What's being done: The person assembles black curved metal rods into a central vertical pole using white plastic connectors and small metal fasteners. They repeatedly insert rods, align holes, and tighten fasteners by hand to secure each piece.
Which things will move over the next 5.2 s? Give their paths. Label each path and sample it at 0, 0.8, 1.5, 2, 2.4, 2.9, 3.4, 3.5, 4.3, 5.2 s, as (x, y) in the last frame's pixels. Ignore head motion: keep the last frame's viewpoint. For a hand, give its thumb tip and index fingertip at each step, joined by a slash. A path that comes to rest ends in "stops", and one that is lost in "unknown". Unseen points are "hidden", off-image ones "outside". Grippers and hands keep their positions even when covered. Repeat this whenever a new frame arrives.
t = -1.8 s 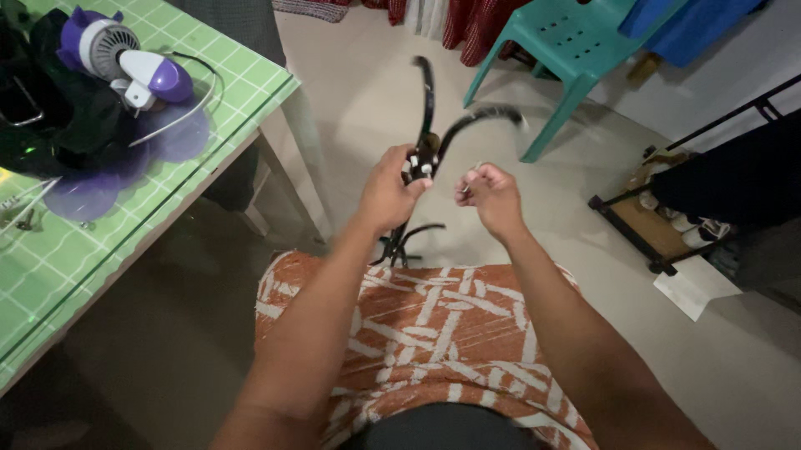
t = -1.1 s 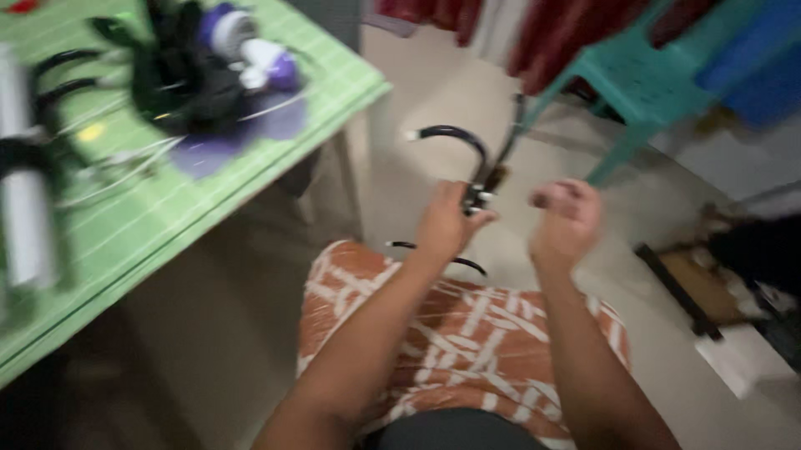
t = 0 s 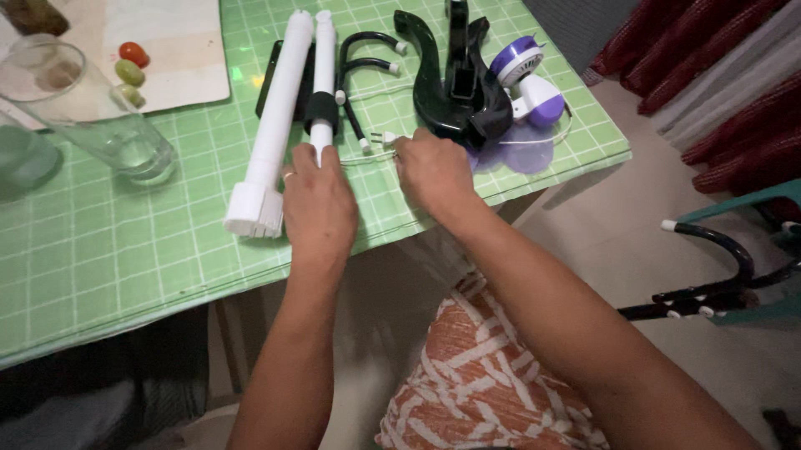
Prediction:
curved black rod with white tips: (344, 82) (354, 56) (363, 10) (775, 298) (798, 348) outside (799, 307) (800, 305) (796, 307) (775, 301)
small metal hex key: hidden hidden (531, 198) (722, 362) hidden hidden hidden hidden hidden hidden
left hand: (336, 172)/(329, 155) (363, 74)/(361, 79) (392, 115)/(367, 84) (705, 341)/(710, 310) (742, 372)/(749, 353) (740, 369)/(731, 330) (740, 328)/(709, 263) (734, 325)/(706, 268) (726, 322)/(695, 282) (733, 327)/(687, 281)
right hand: (398, 160)/(402, 155) (446, 166)/(454, 157) (540, 209)/(530, 197) (733, 361)/(727, 354) (788, 373)/(757, 357) outside outside/(786, 303) outside/(784, 301) outside/(787, 299) (740, 326)/(740, 323)

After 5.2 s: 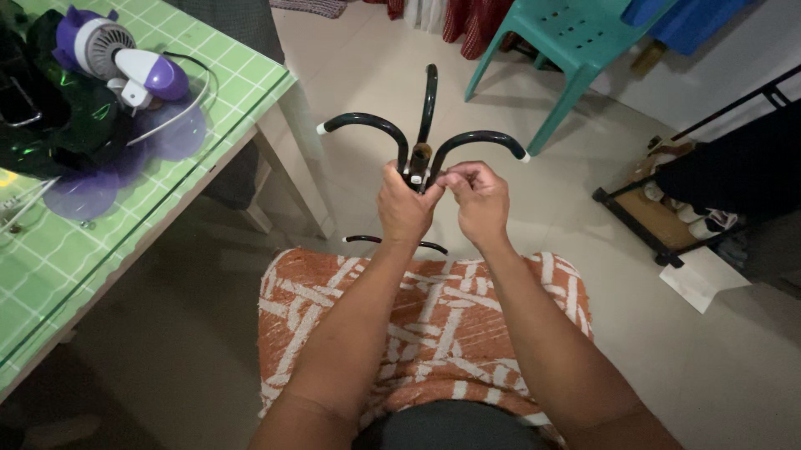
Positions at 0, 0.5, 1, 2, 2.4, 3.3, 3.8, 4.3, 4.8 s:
small metal hex key: hidden hidden hidden (468, 183) (465, 185) (459, 190) (463, 197) (458, 209) (452, 221)
right hand: (450, 175)/(451, 173) (443, 173)/(446, 176) (444, 178)/(442, 178) (444, 179)/(447, 171) (443, 174)/(448, 180) (461, 187)/(455, 179) (461, 191)/(468, 183) (435, 208)/(435, 208) (458, 217)/(447, 210)

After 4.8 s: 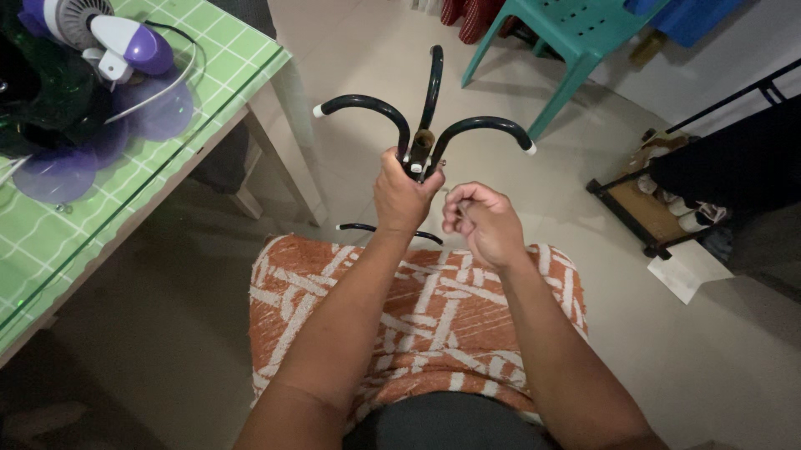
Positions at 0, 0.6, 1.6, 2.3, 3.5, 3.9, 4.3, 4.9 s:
black coat rack pole with hooks: (417, 164) (413, 162) (292, 172) (172, 321) (392, 184) (414, 163) (418, 160) (421, 159)
curved black rod with white tips: (457, 126) (456, 122) (328, 96) hidden (432, 137) (456, 123) (462, 121) (464, 119)
small metal hex key: (456, 212) hidden (415, 218) hidden (476, 166) (461, 165) (465, 161) (459, 157)
left hand: (442, 169)/(401, 150) (439, 166)/(401, 150) (335, 162)/(277, 153) (291, 303)/(279, 285) (420, 178)/(382, 175) (441, 161)/(403, 150) stops
right hand: (461, 208)/(451, 201) (447, 186)/(445, 182) (440, 211)/(444, 217) (464, 262)/(469, 255) (464, 174)/(467, 176) (465, 161)/(467, 162) (461, 158)/(464, 155) (463, 151)/(472, 141)

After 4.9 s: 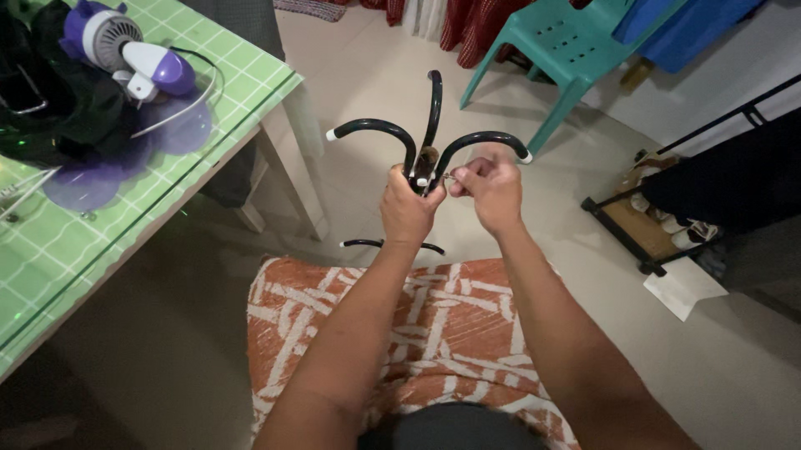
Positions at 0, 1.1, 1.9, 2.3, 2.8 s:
black coat rack pole with hooks: (423, 179) (421, 179) (418, 182) (414, 186) (395, 183)
curved black rod with white tips: (463, 141) (461, 142) (463, 144) (458, 149) (436, 149)
small metal screw: (447, 175) (446, 173) (442, 178) (440, 182) (425, 179)
small metal hex key: (459, 176) (458, 172) (463, 208) (495, 216) hidden
right hand: (463, 171)/(471, 162) (455, 158)/(453, 160) (460, 190)/(454, 185) (495, 196)/(490, 193) (452, 247)/(442, 242)

